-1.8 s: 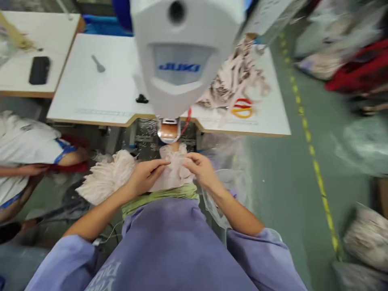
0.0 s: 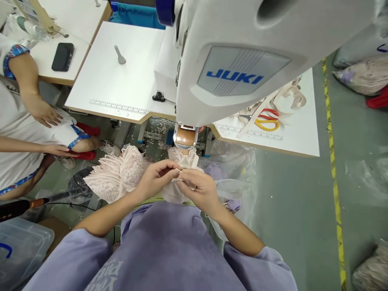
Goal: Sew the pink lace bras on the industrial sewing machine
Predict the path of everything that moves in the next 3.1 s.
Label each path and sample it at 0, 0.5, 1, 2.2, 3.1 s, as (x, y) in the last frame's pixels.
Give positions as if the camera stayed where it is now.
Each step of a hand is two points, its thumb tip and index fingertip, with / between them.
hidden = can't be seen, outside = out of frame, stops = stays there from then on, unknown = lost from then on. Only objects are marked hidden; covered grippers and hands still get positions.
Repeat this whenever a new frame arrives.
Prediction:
pink lace bra: (178, 184) (179, 180) (183, 177) (189, 164) (185, 158)
left hand: (178, 171)/(180, 172) (176, 167)/(180, 168) (180, 170)/(182, 169) (182, 149)/(180, 149) (165, 147)/(183, 142)
right hand: (179, 182)/(176, 185) (181, 174)/(177, 172) (187, 168)/(184, 170) (191, 145)/(192, 152) (193, 143)/(185, 136)

